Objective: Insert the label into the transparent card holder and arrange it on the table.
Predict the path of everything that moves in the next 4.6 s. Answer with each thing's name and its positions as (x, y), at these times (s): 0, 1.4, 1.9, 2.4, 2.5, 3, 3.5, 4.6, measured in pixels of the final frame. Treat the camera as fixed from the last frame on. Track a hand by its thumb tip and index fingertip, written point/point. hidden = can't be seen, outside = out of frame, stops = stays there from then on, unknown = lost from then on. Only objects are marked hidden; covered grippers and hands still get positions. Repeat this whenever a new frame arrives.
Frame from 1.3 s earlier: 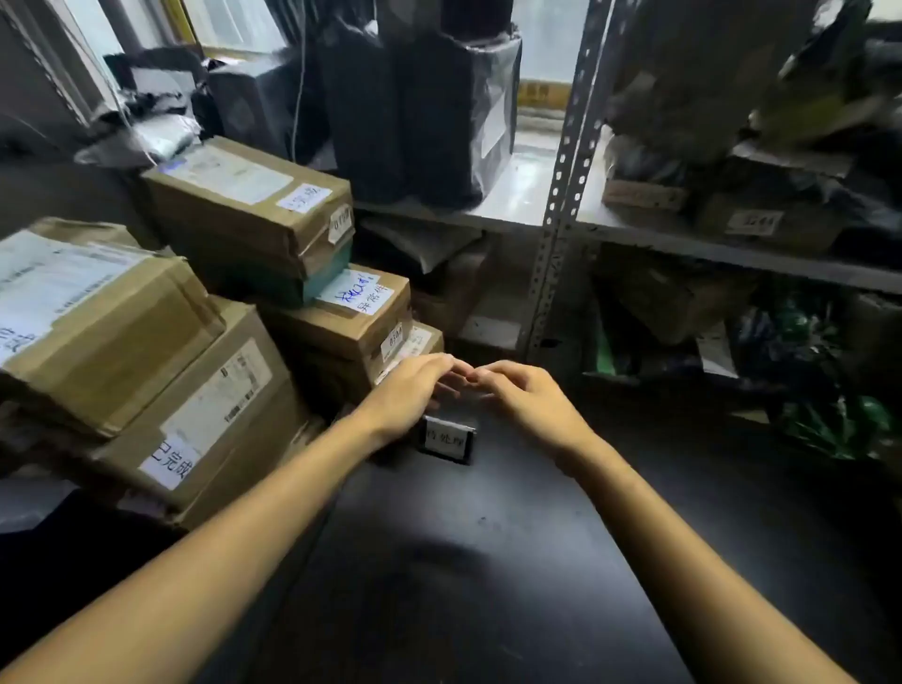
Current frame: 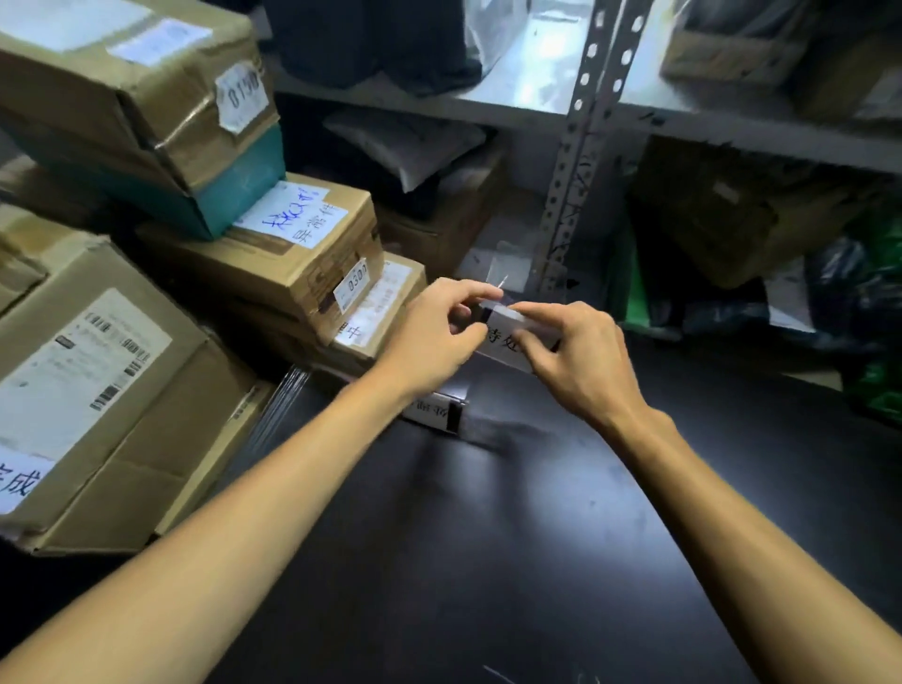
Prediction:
clear card holder labeled 待处理: (510, 338) (506, 432) stops
clear card holder labeled 处理中: hidden hidden (419, 401) (429, 371) (446, 367) (618, 384) (714, 441) (624, 476)
left hand: (476, 330)/(501, 297) (474, 384)/(493, 363) (382, 415)/(399, 406) (405, 411)/(400, 370) (420, 396)/(416, 359) (564, 367)/(579, 367) (745, 397)/(764, 395) (608, 451)/(618, 457)
right hand: (517, 331)/(509, 302) (508, 398)/(508, 373) (430, 398)/(425, 386) (445, 363)/(439, 363) (463, 359)/(456, 357) (642, 382)/(629, 372) (725, 427)/(737, 443) (643, 488)/(644, 491)

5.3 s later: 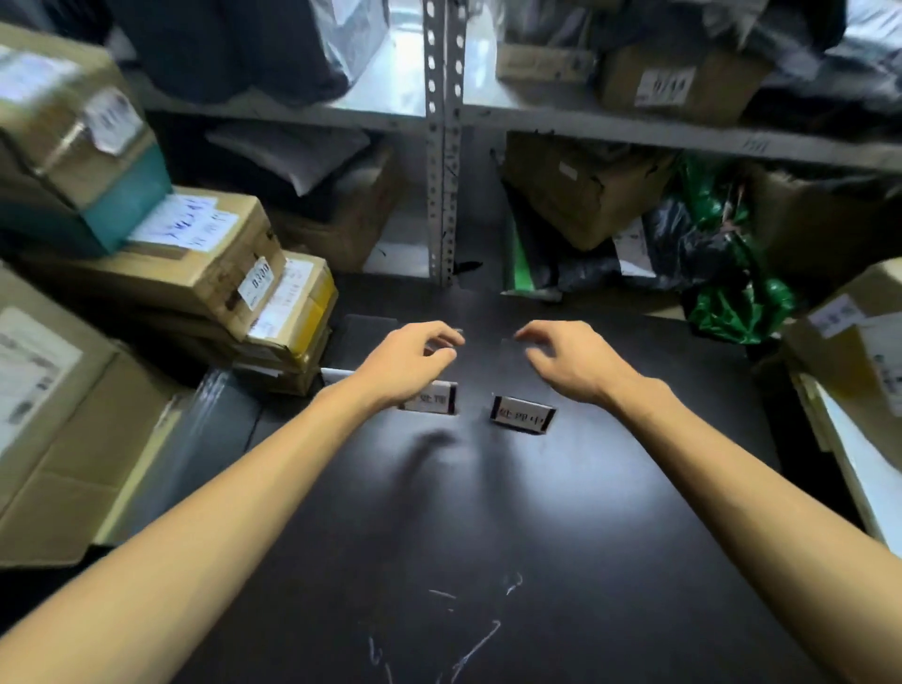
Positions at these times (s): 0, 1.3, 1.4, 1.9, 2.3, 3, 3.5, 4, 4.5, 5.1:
clear card holder labeled 已完成: (335, 377) (369, 346) (379, 328) (524, 323) (650, 346) (631, 433) stops
clear card holder labeled 异常件: hidden (360, 386) (360, 386) (360, 386) (360, 386) (360, 386) (360, 386) (360, 386) (360, 386) (341, 381)
left hand: (450, 353)/(462, 346) (340, 365)/(337, 357) (355, 343)/(354, 337) (517, 293)/(535, 286) (653, 321)/(648, 300) (628, 418)/(633, 419) (629, 417)/(631, 416) (604, 355)/(619, 357) (332, 338)/(356, 336) (303, 381)/(323, 378)
right hand: (531, 350)/(515, 338) (382, 331)/(372, 329) (398, 320)/(385, 315) (550, 313)/(555, 273) (666, 356)/(684, 359) (644, 440)/(647, 438) (646, 444)/(645, 437) (659, 344)/(634, 340) (408, 308)/(400, 316) (358, 369)/(348, 367)

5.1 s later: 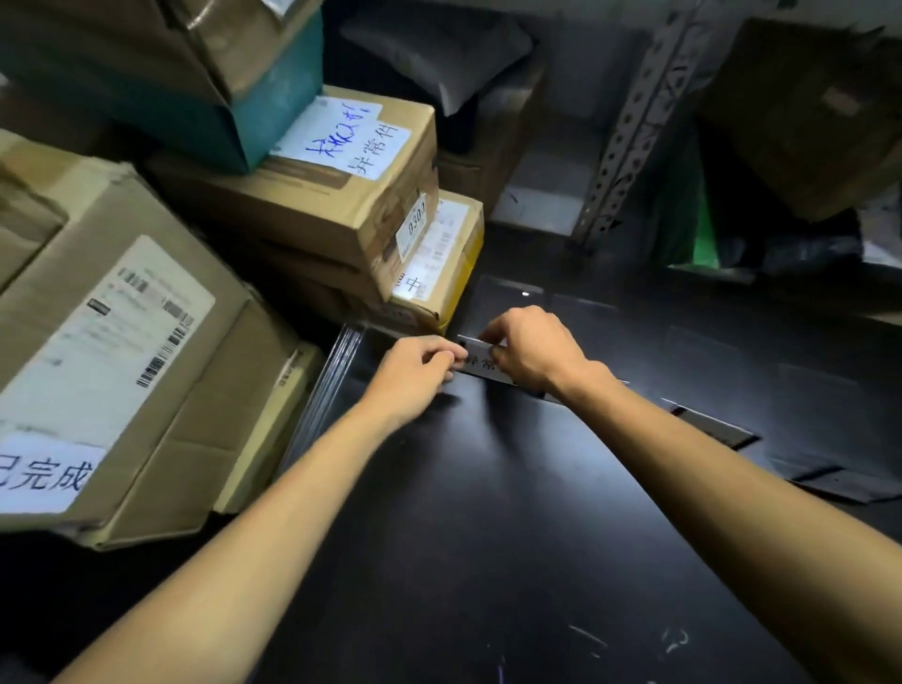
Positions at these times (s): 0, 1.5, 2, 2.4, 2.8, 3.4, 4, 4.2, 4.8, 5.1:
clear card holder labeled 待处理: (578, 389) (578, 389) (578, 389) (578, 389) (578, 389) (578, 389) (578, 389) (578, 389) (595, 393) (600, 377)
clear card holder labeled 处理中: (712, 426) (712, 426) (712, 426) (712, 426) (712, 426) (712, 426) (712, 426) (712, 426) (680, 413) (692, 386)
clear card holder labeled 已完成: (850, 484) (850, 484) (850, 484) (850, 484) (887, 485) (885, 468) (859, 441) stops
clear card holder labeled 异常件: (481, 360) outside outside outside outside outside outside stops
left hand: (443, 355)/(467, 356) outside outside outside (895, 479)/(895, 465) (882, 457)/(892, 448) (884, 432)/(892, 394) (809, 399)/(811, 370) (590, 389)/(603, 349) (590, 368)/(613, 326)
right hand: (504, 349)/(488, 343) outside outside outside outside outside outside outside (691, 403)/(675, 381) (705, 377)/(680, 368)

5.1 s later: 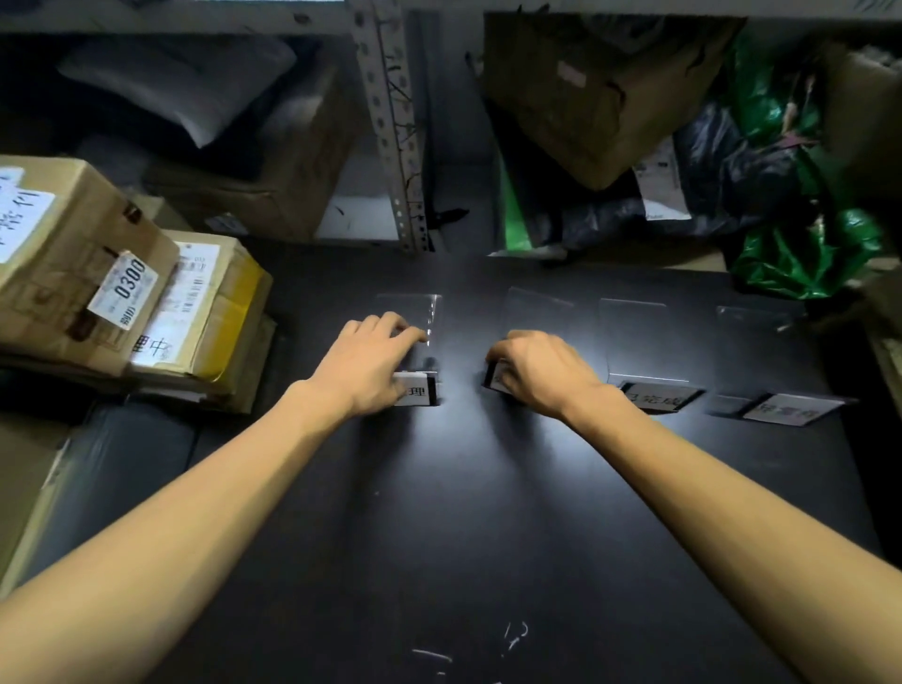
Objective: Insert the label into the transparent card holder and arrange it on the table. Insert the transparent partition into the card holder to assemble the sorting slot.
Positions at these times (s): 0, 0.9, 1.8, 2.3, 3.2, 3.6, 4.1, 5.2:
clear card holder labeled 待处理: (413, 389) (382, 370) (392, 362) stops
clear card holder labeled 处理中: (505, 378) (522, 373) (506, 376) hidden hidden hidden hidden (489, 408)
left hand: (403, 382)/(423, 333) (325, 382)/(335, 337) (362, 388)/(361, 338) (336, 366)/(359, 340) unknown
right hand: (512, 367)/(496, 361) (402, 355)/(392, 352) (521, 375)/(506, 348) (415, 342)/(407, 327) unknown

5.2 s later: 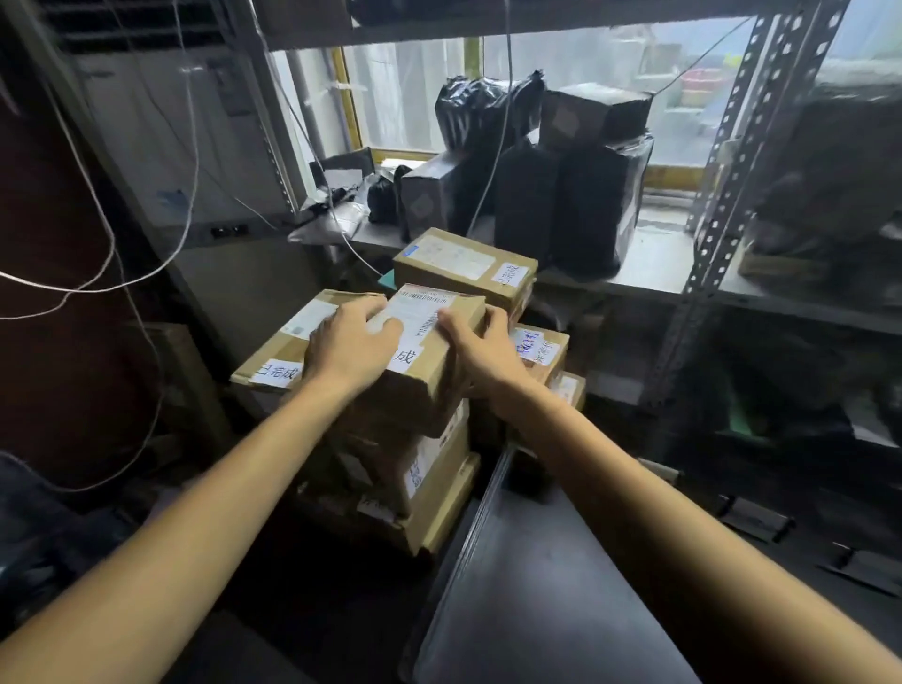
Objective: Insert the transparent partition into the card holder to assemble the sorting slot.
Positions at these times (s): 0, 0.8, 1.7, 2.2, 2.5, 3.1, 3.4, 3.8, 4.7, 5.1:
cardboard box with white 已完成 label: (420, 346) (405, 373) (380, 357) stops
long transparent partition: hidden (453, 556) (449, 551) (448, 556) (456, 558) (740, 549) (764, 495) (722, 495) (715, 507) (728, 514)
left hand: (391, 318)/(390, 300) (422, 349)/(417, 312) (463, 394)/(471, 405) (473, 400)/(481, 410) (519, 403)/(532, 411) (786, 493)/(728, 430) (791, 568)/(738, 482) (732, 542)/(736, 510) (740, 504)/(729, 490) (681, 462)/(701, 464)
right hand: (438, 306)/(475, 305) (479, 335)/(489, 344) (478, 504)/(483, 499) (472, 493)/(480, 499) (469, 468)/(478, 497) (745, 490)/(755, 503) (779, 477)/(802, 492) (735, 484)/(753, 492) (734, 458)/(747, 465) (698, 438)/(688, 445)

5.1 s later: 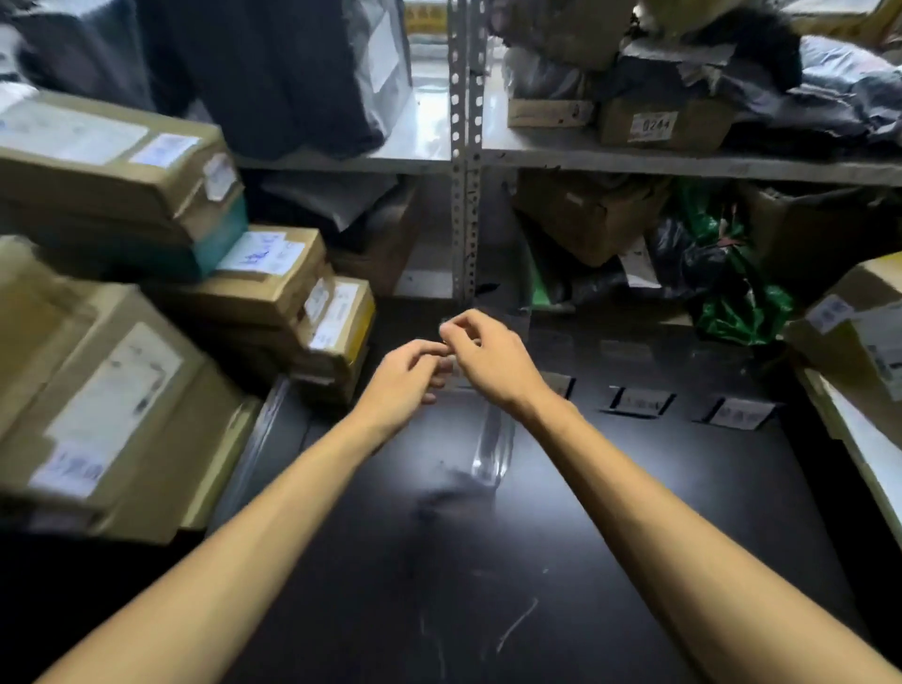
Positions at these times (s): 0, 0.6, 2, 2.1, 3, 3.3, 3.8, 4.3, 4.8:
long transparent partition: hidden (261, 517) (444, 511) (459, 524) (488, 533) (495, 538) (494, 543) (502, 521) (502, 521)
long transparent partition: hidden hidden (244, 535) (244, 535) (244, 535) (244, 535) (244, 535) (244, 535) (214, 551)
left hand: (434, 357)/(456, 354) (219, 530)/(229, 499) (443, 526)/(454, 515) (465, 539)/(474, 529) (504, 535)/(506, 537) (519, 538)/(518, 531) (477, 512)/(485, 517) (216, 518)/(241, 505) (189, 536)/(205, 527)
right hand: (443, 326)/(440, 336) (214, 490)/(246, 491) (450, 468)/(455, 459) (472, 481)/(473, 471) (508, 478)/(506, 455) (510, 481)/(509, 455) (475, 453)/(486, 415) (251, 487)/(268, 496) (222, 500)/(241, 518)

